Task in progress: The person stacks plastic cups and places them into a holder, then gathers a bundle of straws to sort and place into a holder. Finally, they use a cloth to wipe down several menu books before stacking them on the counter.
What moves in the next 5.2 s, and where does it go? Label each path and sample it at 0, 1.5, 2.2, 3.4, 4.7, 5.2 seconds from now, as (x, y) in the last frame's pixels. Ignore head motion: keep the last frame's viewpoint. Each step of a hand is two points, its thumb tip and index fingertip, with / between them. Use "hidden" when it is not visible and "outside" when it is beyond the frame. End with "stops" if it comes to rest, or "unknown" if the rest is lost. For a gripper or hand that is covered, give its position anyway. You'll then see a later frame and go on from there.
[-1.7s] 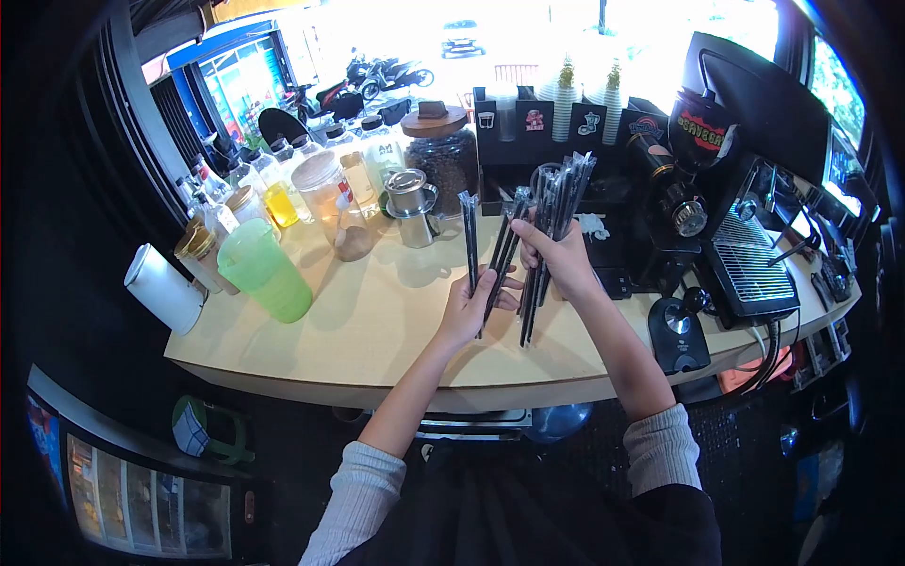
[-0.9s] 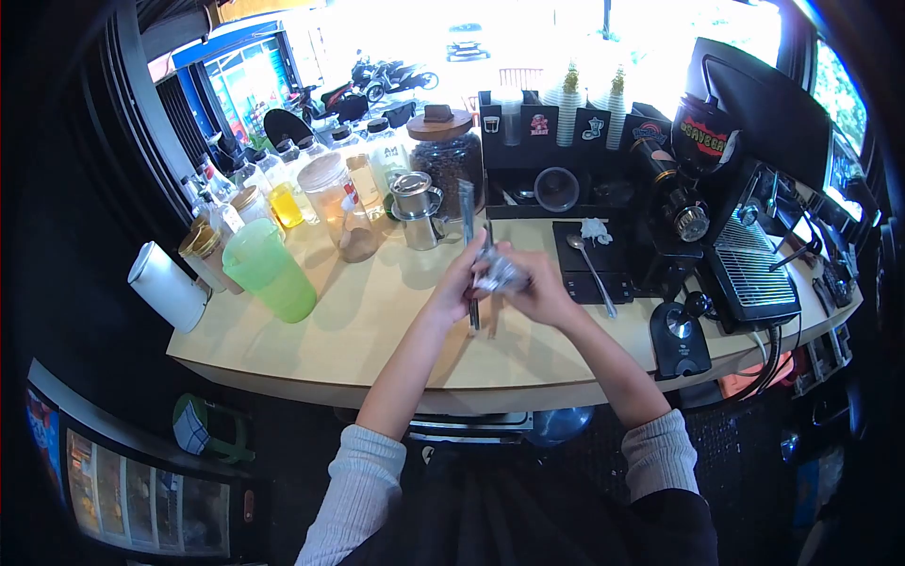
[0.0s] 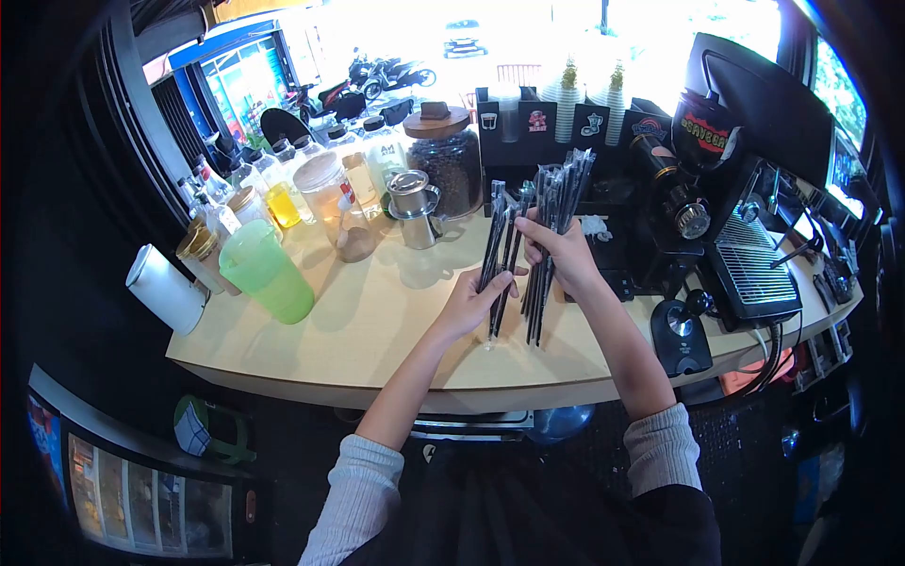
bundle of wrapped black straws: (547, 241) (537, 250) (521, 248) (511, 247) (630, 66) (653, 41)
left hand: (510, 272)/(522, 272) (494, 278)/(511, 281) (459, 224)/(472, 225) (538, 272)/(528, 264) (589, 170)/(577, 142) (588, 113)/(577, 92)
right hand: (519, 224)/(523, 221) (502, 235)/(513, 240) (498, 268)/(493, 247) (491, 173)/(487, 166) (607, 43)/(612, 47) (643, 40)/(650, 40)

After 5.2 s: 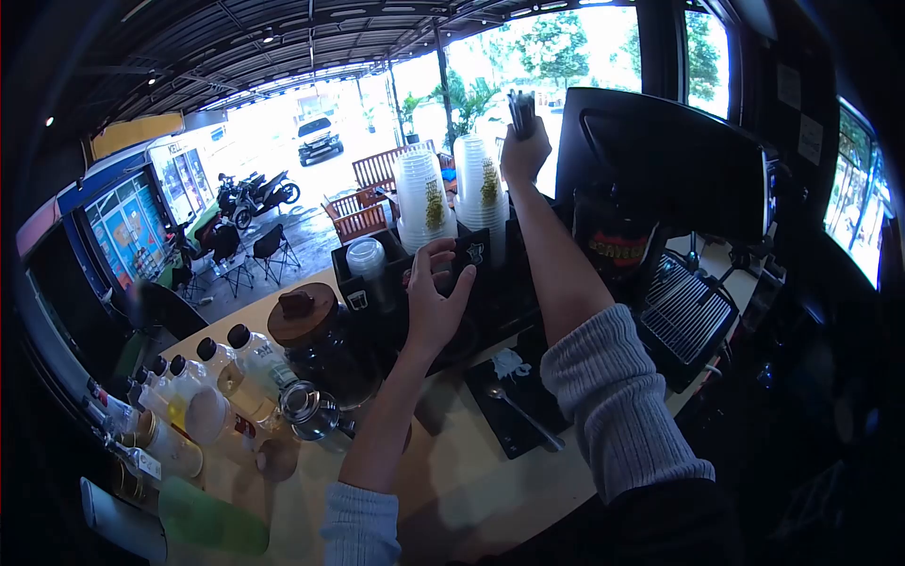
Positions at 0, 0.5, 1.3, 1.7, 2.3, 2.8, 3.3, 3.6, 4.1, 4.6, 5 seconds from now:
bundle of wrapped black straws: (522, 125) (513, 168) hidden hidden hidden hidden hidden hidden hidden hidden hidden
left hand: (472, 270)/(450, 244) (461, 274)/(443, 248) (451, 294)/(433, 264) (428, 384)/(405, 337) (427, 538)/(401, 512) (443, 554)/(417, 528) outside outside (655, 511)/(647, 508) (731, 443)/(725, 442) (779, 309)/(776, 305)
right hand: (510, 127)/(518, 124) (498, 174)/(518, 172) (507, 155)/(522, 163) (427, 314)/(432, 276) (451, 525)/(443, 499) (481, 550)/(479, 524) outside outside outside (754, 517)/(752, 522) (785, 349)/(784, 349)

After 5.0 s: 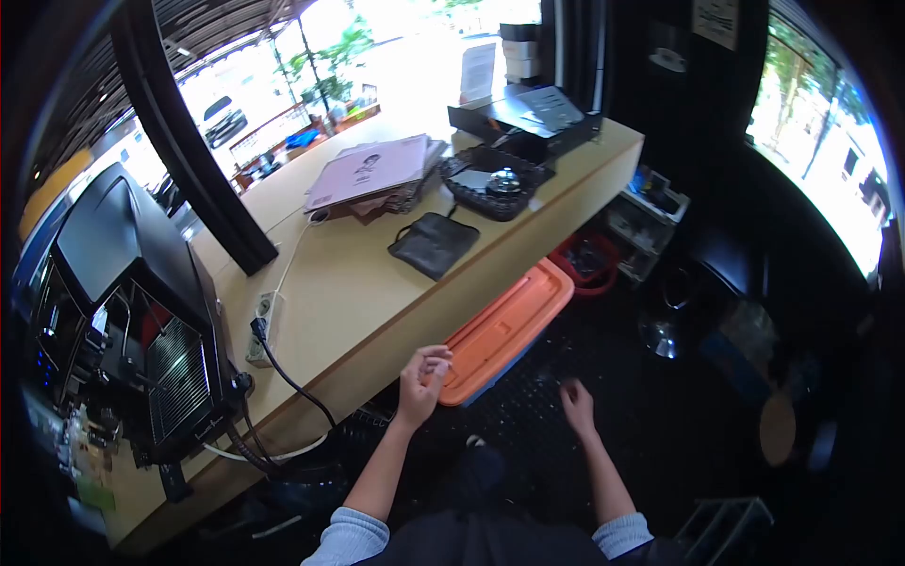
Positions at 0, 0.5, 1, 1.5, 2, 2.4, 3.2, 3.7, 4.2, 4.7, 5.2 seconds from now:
dark grey cloth: (434, 243) (429, 244) (427, 238) (425, 236) (365, 201) (336, 231) (333, 179) (445, 144) (394, 127) (372, 149) (414, 214)
pink spiral-bound menu book: (369, 171) (369, 171) (371, 175) (352, 166) (346, 271) (347, 273) (331, 169) (374, 184) (365, 183) (347, 217) (324, 240)
left hand: (445, 363)/(444, 351) (335, 215)/(329, 208) (306, 190)/(296, 198) (287, 194)/(294, 195) (312, 334)/(311, 331) (317, 333)/(315, 333) (338, 193)/(325, 183) (312, 224)/(275, 235) (292, 241)/(299, 231) (286, 281)/(296, 260) (267, 326)/(276, 300)
right hand: (562, 395)/(564, 392) (412, 260)/(410, 225) (416, 238)/(405, 232) (425, 215)/(425, 221) (374, 189)/(358, 189) (331, 259)/(314, 231) (339, 200)/(327, 153) (443, 143)/(431, 132) (377, 138)/(370, 110) (359, 180)/(339, 157) (393, 109)/(381, 91)

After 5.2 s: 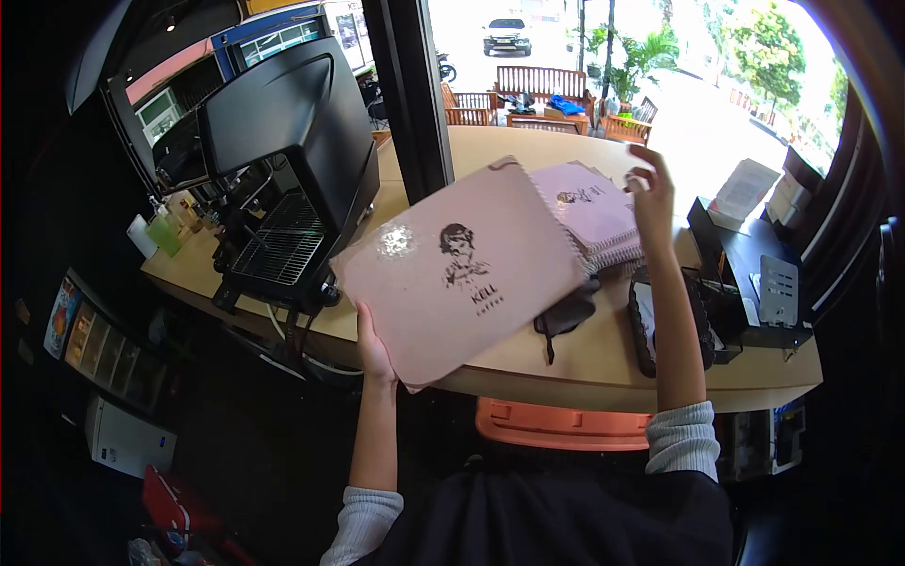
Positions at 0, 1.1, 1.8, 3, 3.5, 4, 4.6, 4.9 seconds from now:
dark grey cloth: (566, 310) (417, 264) (538, 346) (582, 274) (548, 277) (553, 271) (612, 307) (659, 321)
pink spiral-bound menu book: (460, 272) (449, 272) (508, 237) (524, 323) (537, 327) stops
pink spiral-bound menu book: (587, 205) (587, 205) (587, 205) (587, 205) (587, 205) (587, 205) (587, 205) (603, 196)
left hand: (355, 303)/(386, 280) (367, 309)/(382, 286) (523, 291)/(529, 254) (461, 283)/(448, 265) (539, 259)/(538, 244) (539, 241)/(528, 220) (581, 226)/(572, 222) (604, 247)/(596, 235)
right hand: (630, 185)/(629, 154) (433, 252)/(431, 218) (546, 259)/(531, 243) (607, 239)/(576, 242) (612, 238)/(606, 233) (583, 284)/(569, 291) (626, 287)/(615, 281) (673, 296)/(659, 286)

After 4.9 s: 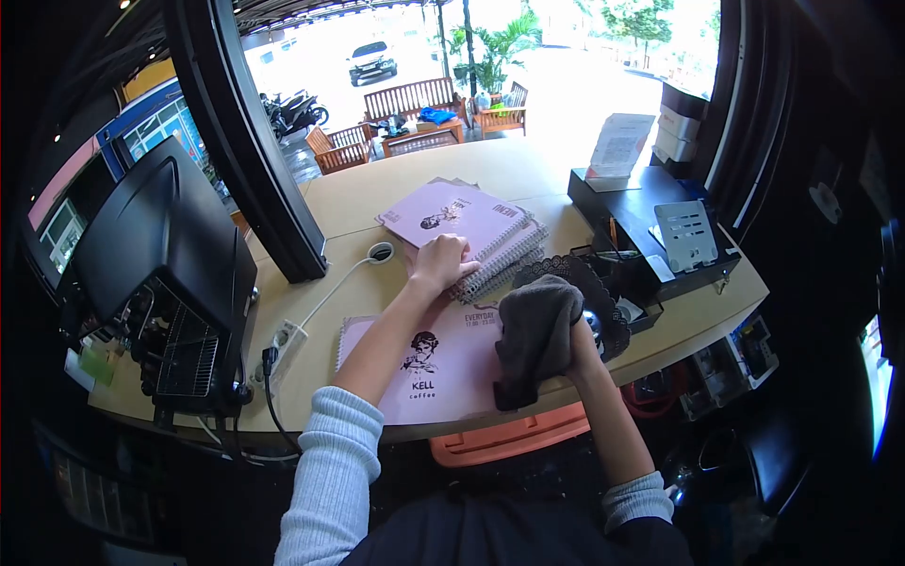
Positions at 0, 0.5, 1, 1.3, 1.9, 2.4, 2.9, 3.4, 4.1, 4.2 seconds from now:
dark grey cloth: (536, 337) (530, 337) (527, 345) (524, 347) (327, 315) (331, 334) (497, 286) (505, 235) (382, 414) (411, 406)
pink spiral-bound menu book: (452, 216) (432, 235) (428, 231) (374, 249) (312, 319) (307, 291) (372, 296) (333, 284) (319, 301) (336, 304)
left hand: (473, 265)/(463, 255) (396, 291)/(395, 300) (403, 265)/(410, 281) (334, 279)/(343, 271) (234, 382)/(252, 363) (285, 368)/(301, 330) (294, 308)/(249, 293) (248, 340)/(272, 318) (347, 365)/(331, 305) (377, 351)/(358, 304)
right hand: (552, 297)/(535, 292) (562, 295)/(532, 289) (549, 322)/(527, 311) (520, 343)/(526, 296) (305, 335)/(303, 294) (313, 369)/(313, 298) (485, 244)/(474, 238) (538, 215)/(507, 201) (337, 319)/(328, 285) (367, 314)/(361, 288)

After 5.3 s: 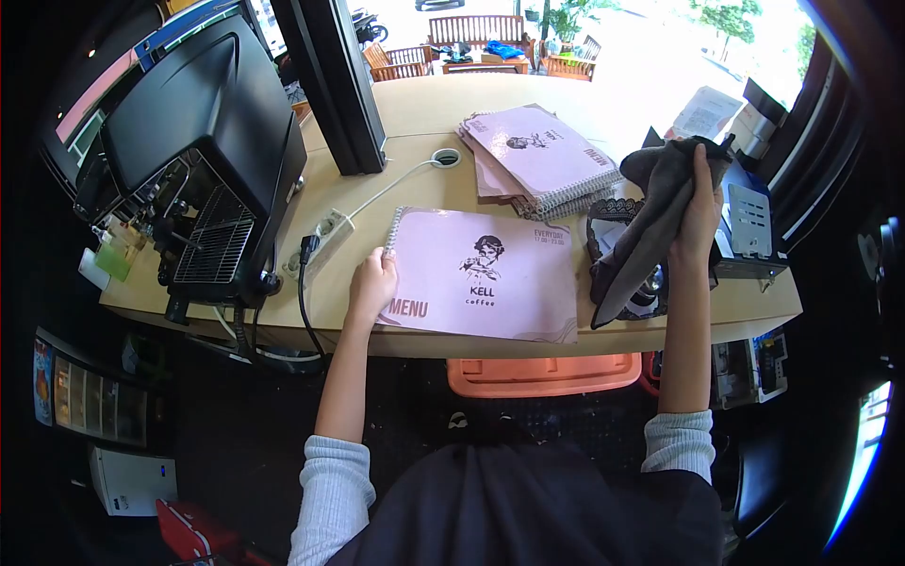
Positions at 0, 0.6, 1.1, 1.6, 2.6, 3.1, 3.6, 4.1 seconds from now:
dark grey cloth: (651, 224) (676, 251) (661, 256) (647, 252) (669, 276) (662, 270) (645, 273) (430, 212)
pink spiral-bound menu book: (537, 150) (551, 145) (536, 153) (508, 154) (526, 148) (491, 156) (461, 144) (474, 148)
left hand: (389, 251)/(386, 254) (549, 199)/(535, 194) (497, 207)/(492, 200) (451, 207)/(447, 183) (467, 189)/(464, 180) (440, 199)/(445, 213) (418, 157)/(425, 158) (322, 200)/(342, 184)
right hand: (700, 151)/(685, 145) (725, 194)/(706, 187) (705, 198)/(686, 193) (685, 197)/(667, 192) (711, 228)/(697, 221) (701, 220)/(686, 213) (679, 218)/(657, 213) (396, 231)/(387, 172)

